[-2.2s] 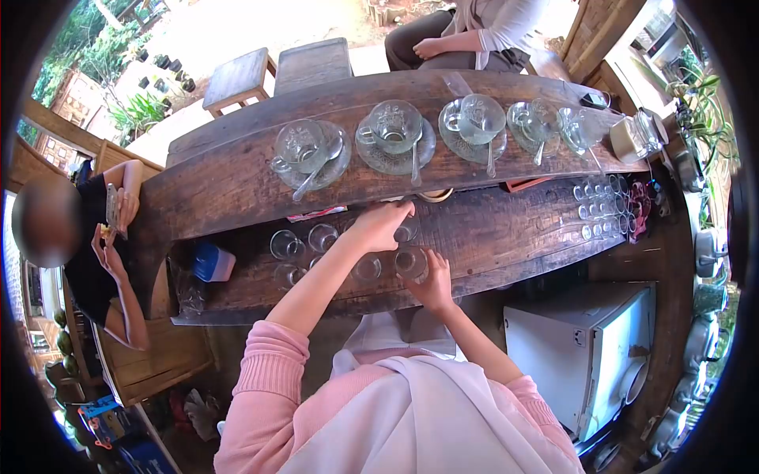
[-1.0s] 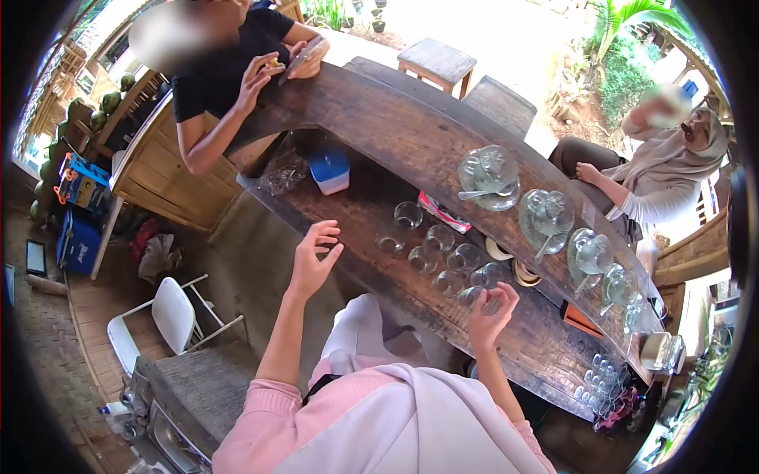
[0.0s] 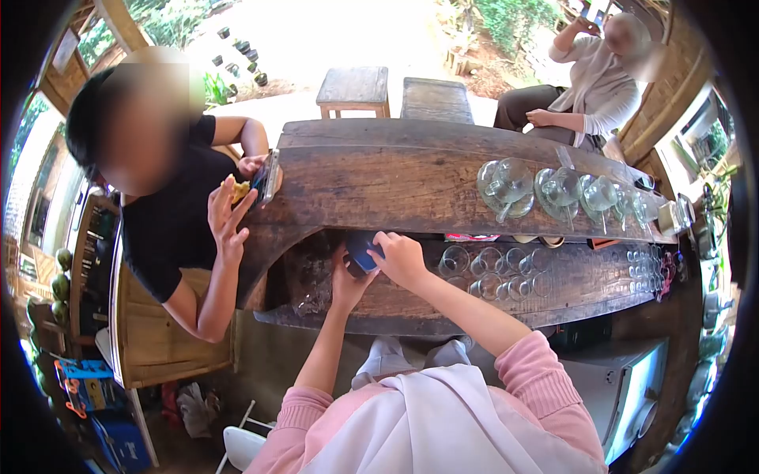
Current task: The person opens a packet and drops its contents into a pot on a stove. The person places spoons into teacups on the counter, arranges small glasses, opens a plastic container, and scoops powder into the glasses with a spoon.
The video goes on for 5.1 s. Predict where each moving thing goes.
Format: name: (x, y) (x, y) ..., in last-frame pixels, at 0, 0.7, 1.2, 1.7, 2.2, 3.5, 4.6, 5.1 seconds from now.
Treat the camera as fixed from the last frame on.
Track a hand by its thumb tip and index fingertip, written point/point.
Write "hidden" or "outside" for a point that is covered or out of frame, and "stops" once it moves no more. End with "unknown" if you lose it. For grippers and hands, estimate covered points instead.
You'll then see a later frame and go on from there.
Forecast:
clear plastic container of orange powder: (361, 260) (455, 279) (581, 290) (610, 295) (605, 293) (654, 288) (675, 272) (675, 278)
blue plastic lid: (364, 249) (485, 268) (597, 276) (588, 279) stops
left hand: (377, 270)/(346, 241) (454, 308)/(433, 252) (570, 315)/(571, 256) (601, 315)/(606, 274) (597, 315)/(593, 268) (646, 308)/(655, 267) (675, 290)/(674, 251) (673, 293)/(675, 255)
right hand: (369, 250)/(377, 241) (506, 268)/(510, 267) (609, 275)/(604, 277) (597, 272)/(601, 274) (607, 283)/(606, 284) (651, 293)/(654, 290) (707, 211)/(709, 209) (707, 211)/(711, 208)

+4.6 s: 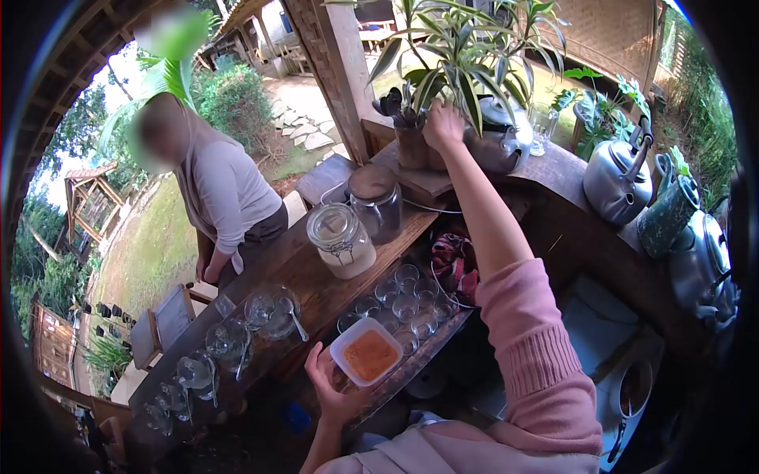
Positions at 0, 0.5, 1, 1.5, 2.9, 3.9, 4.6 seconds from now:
clear plastic container of orange powder: (366, 352) (383, 352) (370, 350) (260, 411) outside outside outside
metal spoon: hidden hidden (434, 158) (355, 438) outside outside outside
left hand: (383, 382)/(316, 340) (391, 382)/(332, 338) (380, 380)/(319, 337) (286, 433)/(219, 413) outside outside outside
right hand: (431, 113)/(434, 104) (437, 108)/(440, 93) (431, 159)/(452, 136) (346, 424)/(334, 409) outside outside (181, 471)/outside

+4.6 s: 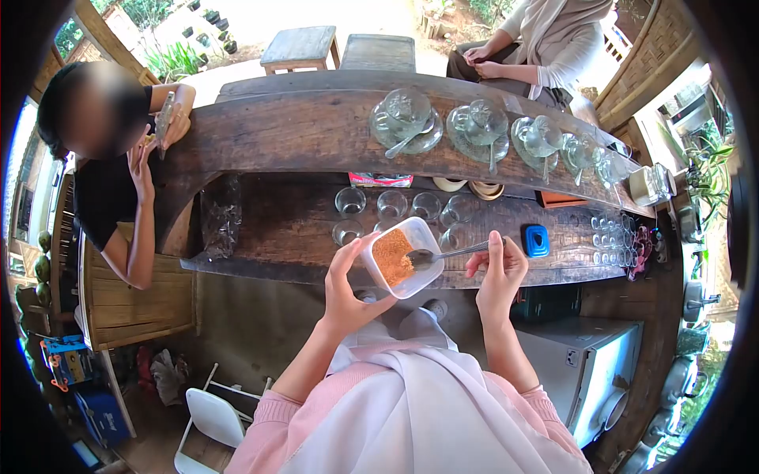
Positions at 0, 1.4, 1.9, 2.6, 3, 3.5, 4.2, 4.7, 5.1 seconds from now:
clear plastic container of orange powder: (403, 257) (331, 237) (329, 230) (286, 230) (296, 228) (319, 230) (289, 227) (277, 219) (279, 222)
metal spoon: (451, 254) (351, 244) (375, 228) (380, 223) (367, 224) (338, 234) (312, 221) (286, 205) (290, 206)
left hand: (398, 286)/(358, 238) (339, 266)/(274, 230) (336, 258)/(273, 218) (294, 256)/(235, 229) (302, 254)/(247, 224) (323, 256)/(269, 221) (303, 251)/(248, 224) (289, 236)/(247, 219) (478, 267)/(471, 213)
right hand: (494, 229)/(484, 253) (367, 232)/(383, 252) (406, 205)/(409, 233) (397, 206)/(402, 229) (388, 217)/(393, 232) (347, 227)/(361, 242) (371, 236)/(387, 236) (467, 259)/(471, 260) (487, 248)/(471, 236)

